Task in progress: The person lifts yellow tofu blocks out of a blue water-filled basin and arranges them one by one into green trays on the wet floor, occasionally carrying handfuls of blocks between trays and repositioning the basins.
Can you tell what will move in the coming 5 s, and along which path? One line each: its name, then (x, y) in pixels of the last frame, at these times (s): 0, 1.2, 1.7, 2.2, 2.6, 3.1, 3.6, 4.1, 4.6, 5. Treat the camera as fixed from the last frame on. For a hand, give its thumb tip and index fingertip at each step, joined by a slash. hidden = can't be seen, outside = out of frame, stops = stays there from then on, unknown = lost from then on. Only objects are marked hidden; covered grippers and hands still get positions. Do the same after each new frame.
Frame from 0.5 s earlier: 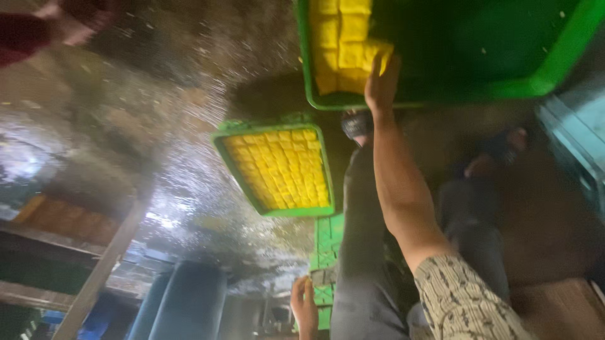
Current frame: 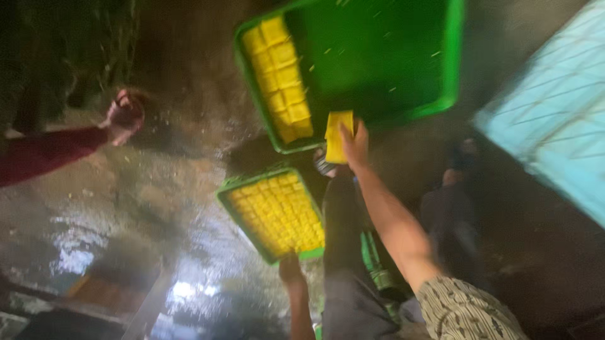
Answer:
handful of yellow tofu blocks: (338, 136) outside outside outside outside outside outside outside outside outside
left hand: (294, 247)/(291, 240) outside outside outside (495, 141)/(448, 113) unknown
right hand: (338, 117)/(341, 115) outside outside outside outside outside outside outside outside outside

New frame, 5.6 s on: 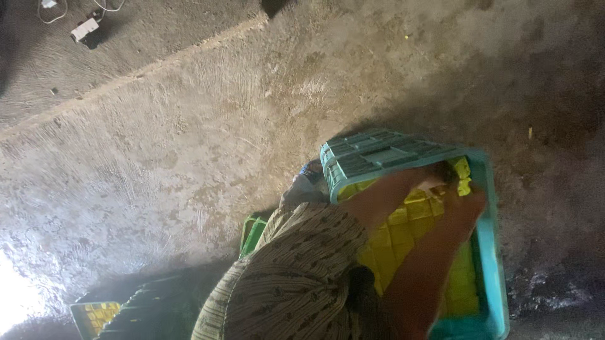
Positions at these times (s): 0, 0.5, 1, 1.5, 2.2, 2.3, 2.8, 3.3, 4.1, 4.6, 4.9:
handful of yellow tofu blocks: (460, 176) (453, 165) (456, 157) (452, 166) (432, 187) (430, 189) hidden hidden hidden hidden hidden
left hand: (453, 172)/(445, 161) (446, 168)/(440, 155) (451, 169)/(445, 153) (444, 176)/(441, 159) (423, 199)/(428, 179) (418, 183)/(424, 171) (413, 205)/(435, 184) (402, 230)/(426, 216) (436, 245)/(441, 239) (442, 293)/(438, 286) (441, 335)/(441, 324)
right hand: (458, 177)/(466, 182) (442, 171)/(462, 161) (444, 159)/(459, 159) (454, 162)/(459, 162) (420, 190)/(441, 184) (427, 205)/(446, 196) (410, 243)/(439, 255) (404, 251)/(435, 263) (390, 326)/(396, 328) (419, 306)/(426, 304) (429, 307)/(433, 306)

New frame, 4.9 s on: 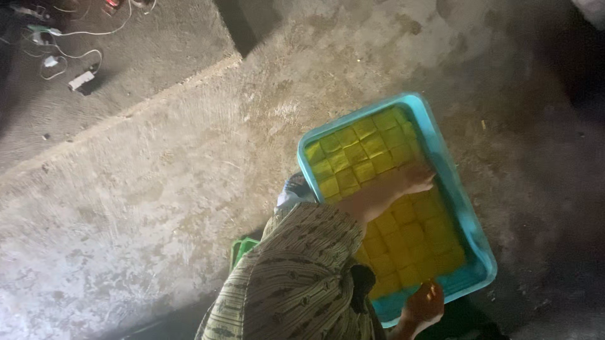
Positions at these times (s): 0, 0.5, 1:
left hand: (442, 298)/(439, 287) (447, 183)/(441, 182) (411, 236)/(408, 228)
right hand: (426, 279)/(431, 279) (427, 280)/(429, 283) (428, 259)/(434, 263)

